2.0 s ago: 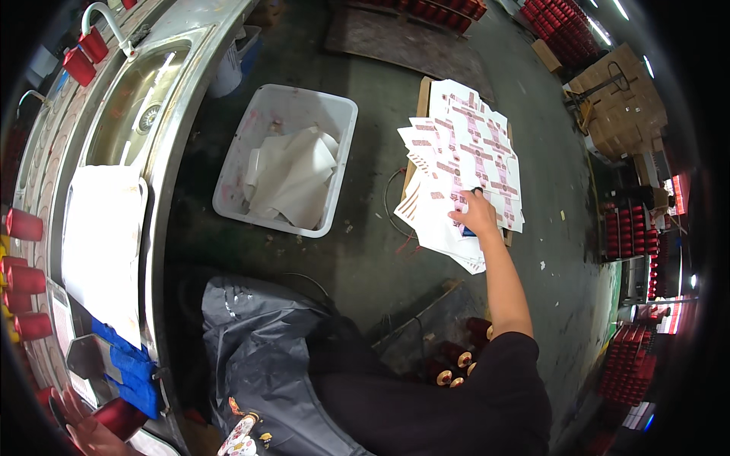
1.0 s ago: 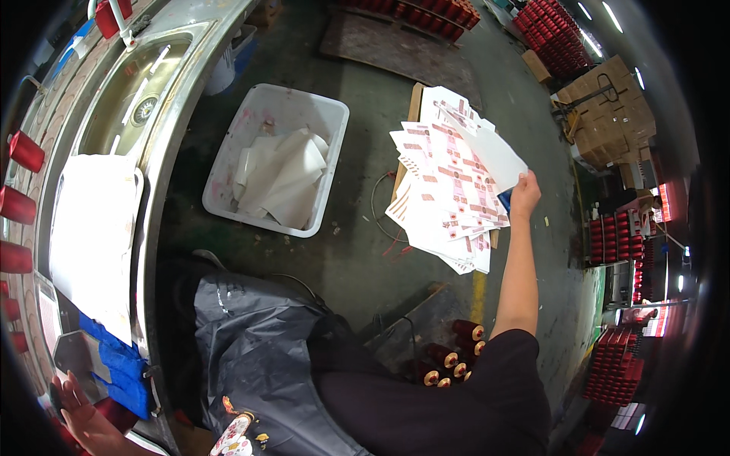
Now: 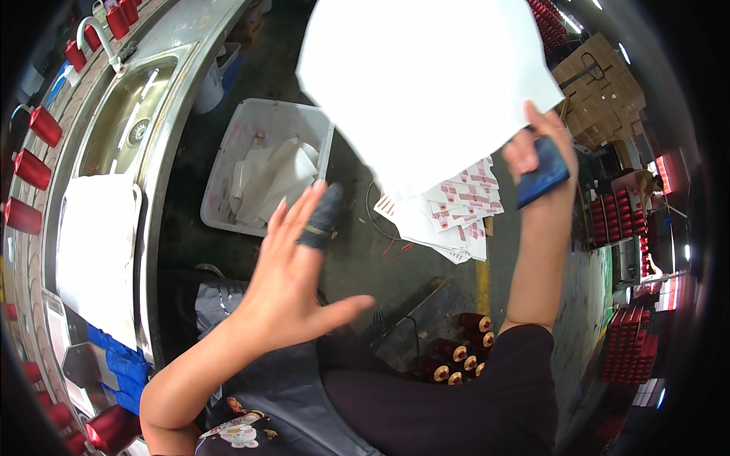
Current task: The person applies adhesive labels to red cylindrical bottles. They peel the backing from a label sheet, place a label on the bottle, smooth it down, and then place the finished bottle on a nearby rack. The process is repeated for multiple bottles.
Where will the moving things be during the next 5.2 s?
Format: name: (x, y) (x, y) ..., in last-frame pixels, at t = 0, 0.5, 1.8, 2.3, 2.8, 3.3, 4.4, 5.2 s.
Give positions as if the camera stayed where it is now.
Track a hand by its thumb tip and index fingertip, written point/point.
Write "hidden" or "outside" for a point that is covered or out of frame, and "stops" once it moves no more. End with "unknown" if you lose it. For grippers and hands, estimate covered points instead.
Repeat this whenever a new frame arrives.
white decal sheet with pink and gold labels: (424, 80) (245, 185) (251, 234) (250, 233) (283, 237) (201, 230) (56, 142) (116, 262)
white decal sheet with pink and gold labels: hidden (460, 151) (466, 145) (432, 177) (367, 166) (264, 282) (150, 197) (337, 39)
blue squeegee card: (543, 174) (365, 232) (494, 194) (452, 225) (404, 250) hidden (333, 293) (409, 177)
left hand: (356, 299)/(329, 189) (225, 229)/(215, 191) (216, 245)/(212, 216) (218, 246)/(214, 216) (253, 221)/(259, 204) (195, 250)/(212, 240) (148, 273)/(135, 237) (105, 317)/(98, 282)
right hand: (525, 102)/(540, 125) (354, 195)/(350, 172) (515, 164)/(518, 155) (473, 196)/(473, 189) (428, 214)/(426, 209) (305, 332)/(289, 335) (325, 231)/(296, 239) (409, 129)/(394, 127)

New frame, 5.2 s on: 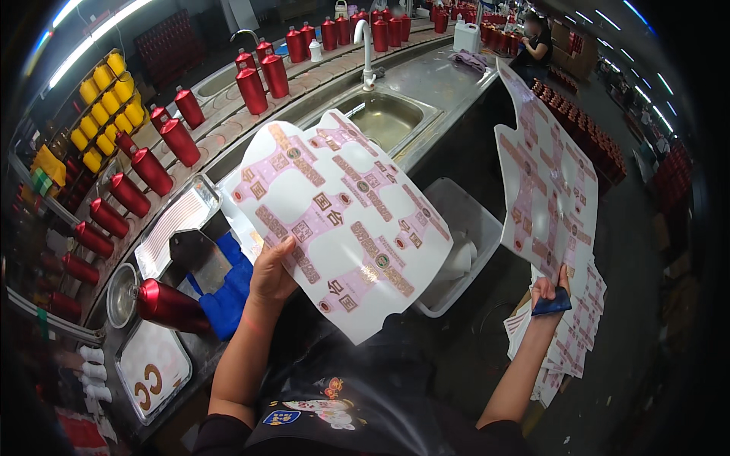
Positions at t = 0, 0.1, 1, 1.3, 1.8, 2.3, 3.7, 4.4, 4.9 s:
white decal sheet with pink and gold labels: (342, 217) (331, 221) (319, 232) (317, 238) (331, 195) (332, 149) (332, 143) (342, 131) (347, 122)
white decal sheet with pink and gold labels: (547, 177) (529, 180) (323, 242) (316, 243) (329, 200) (332, 149) (332, 143) (342, 131) (347, 122)
blue squeegee card: (551, 303) (539, 304) (344, 378) (404, 303) (439, 274) (463, 151) (390, 147) (394, 147) (363, 153)
left hand: (293, 239)/(303, 214) (296, 247)/(301, 225) (293, 258)/(289, 238) (289, 257)/(281, 233) (335, 225)/(329, 195) (352, 148)/(351, 140) (114, 357)/(120, 339) (138, 379)/(143, 367) (189, 344)/(150, 328)
right hand: (566, 267)/(559, 261) (554, 269)/(546, 265) (313, 328)/(291, 341) (405, 267)/(393, 273) (424, 235)/(414, 226) (436, 122)/(420, 136) (373, 138)/(372, 117) (382, 141)/(366, 120) (392, 138)/(389, 131)

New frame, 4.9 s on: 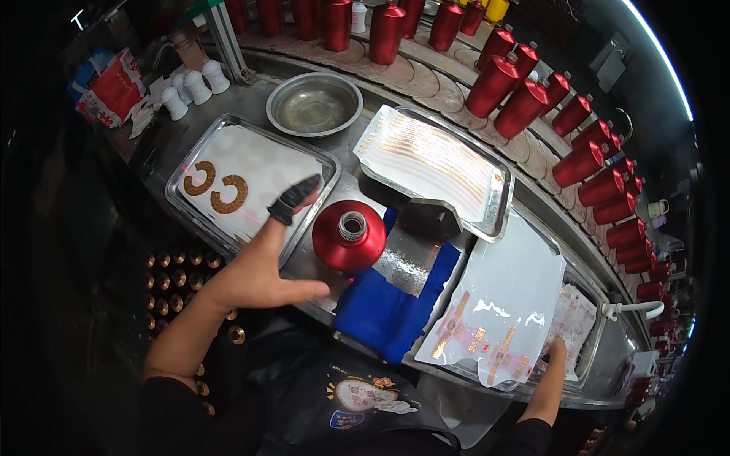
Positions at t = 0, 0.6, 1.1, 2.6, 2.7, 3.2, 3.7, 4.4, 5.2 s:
white decal sheet with pink and gold labels: (573, 321) (561, 311) stops
white decal sheet with pink and gold labels: (573, 321) (561, 311) stops
blue squeegee card: (545, 346) (549, 327) (416, 276) hidden hidden hidden (371, 299) (340, 324) hidden
red metal bottle: (348, 237) (362, 249) (357, 233) (340, 216) (341, 218) (343, 216) (344, 203) stops
gold C-shaped decal: (200, 178) (200, 178) (200, 178) (200, 178) (200, 178) (224, 128) (218, 124) (305, 267) (342, 222)
left hand: (320, 287)/(311, 184) (360, 297)/(359, 214) (319, 274)/(313, 186) (211, 157)/(193, 143) (215, 152)/(201, 139) (225, 139)/(216, 132) (219, 130)/(209, 129) (283, 246)/(283, 210) (327, 216)/(325, 176)
right hand: (549, 348)/(555, 342) (563, 301)/(573, 281) (382, 279)/(417, 215) (334, 258)/(366, 207) (336, 259)/(366, 208) (330, 265)/(364, 207) (344, 293)/(355, 279) (338, 270)/(345, 252) (356, 225)/(369, 189)

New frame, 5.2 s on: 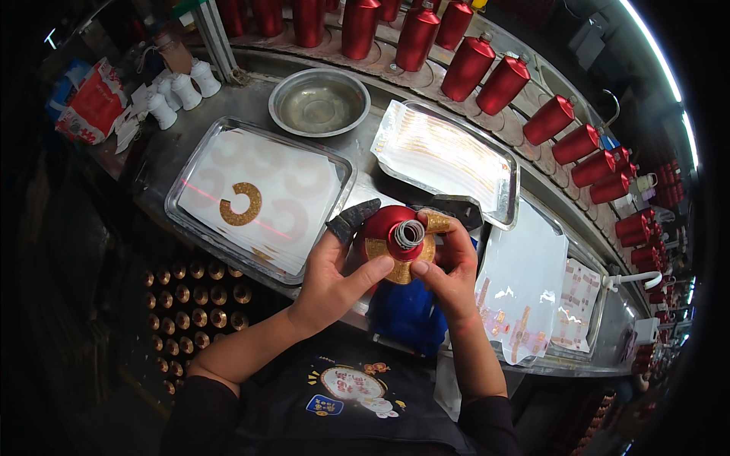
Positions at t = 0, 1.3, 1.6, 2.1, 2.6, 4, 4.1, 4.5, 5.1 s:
left hand: (386, 260)/(374, 208) (385, 236)/(385, 195) (399, 260)/(388, 198) (395, 245)/(390, 199) (381, 274)/(374, 235) (392, 294)/(385, 207) (388, 291)/(389, 208) (376, 265)/(382, 207) (397, 270)/(380, 210)
right hand: (414, 263)/(421, 218) (416, 245)/(420, 207) (408, 255)/(421, 206) (412, 253)/(423, 206) (413, 254)/(425, 207) (413, 243)/(411, 220) (413, 243)/(414, 221) (406, 264)/(419, 225) (416, 250)/(418, 214)

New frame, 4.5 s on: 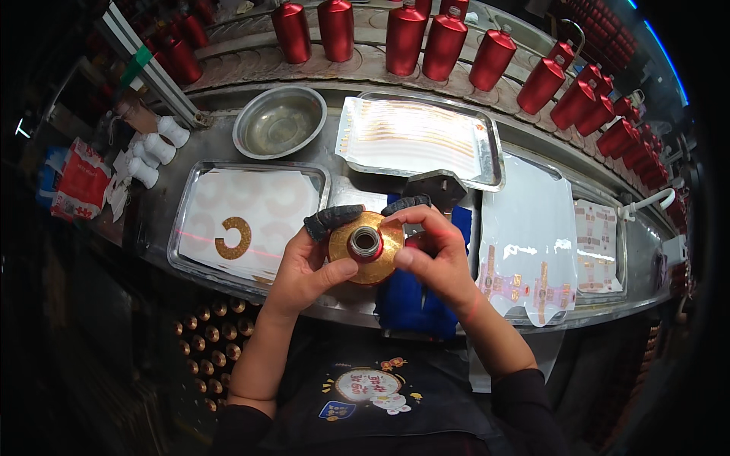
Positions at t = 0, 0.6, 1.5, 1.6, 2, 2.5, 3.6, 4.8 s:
blue squeegee card: hidden hidden hidden hidden hidden (421, 259) (408, 262) (406, 276)
gold C-shaped decal: (365, 258) (362, 255) (364, 253) (364, 251) (365, 254) (368, 252) (375, 252) (381, 252)
left hand: (352, 271)/(350, 210) (374, 271)/(346, 215) (375, 272)/(363, 213) (376, 271)/(366, 213) (379, 269)/(367, 211) (383, 270)/(367, 214) (370, 262)/(368, 212) (369, 253)/(378, 217)
right hand: (385, 262)/(391, 218) (391, 245)/(388, 207) (386, 244)/(391, 224) (387, 239)/(391, 219) (389, 235)/(390, 220) (416, 257)/(424, 227) (416, 286)/(403, 279) (408, 290)/(410, 288)

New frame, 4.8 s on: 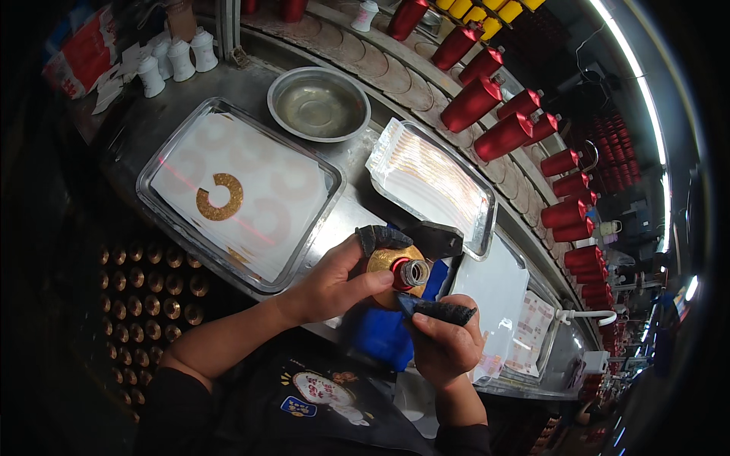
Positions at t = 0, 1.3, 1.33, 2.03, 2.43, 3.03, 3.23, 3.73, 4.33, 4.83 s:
blue squeegee card: (411, 307) (393, 293) (393, 293) (395, 286) (383, 285) (367, 286) (370, 279) (351, 292) (380, 319) (418, 237)
red metal bottle: (395, 276) (384, 262) (383, 263) (377, 258) (384, 259) (371, 251) (366, 244) (353, 239) (364, 258) (357, 255)
gold C-shaped decal: (395, 277) (384, 263) (384, 264) (377, 261) (384, 259) (375, 250) (370, 244) (356, 239) (364, 259) (356, 257)
left hand: (386, 274)/(400, 244) (383, 300)/(389, 231) (385, 306)/(391, 234) (364, 301)/(383, 233) (377, 287)/(383, 227) (370, 283)/(371, 234) (363, 285)/(369, 223) (352, 256)/(351, 223) (377, 292)/(357, 231) (355, 294)/(368, 223)
right hand: (404, 319)/(415, 319) (387, 305)/(395, 296) (388, 306)/(397, 298) (394, 303)/(395, 294) (381, 304)/(386, 293) (368, 301)/(375, 292) (367, 299)/(376, 287) (355, 312)/(369, 305) (382, 321)/(398, 310) (408, 230)/(418, 220)

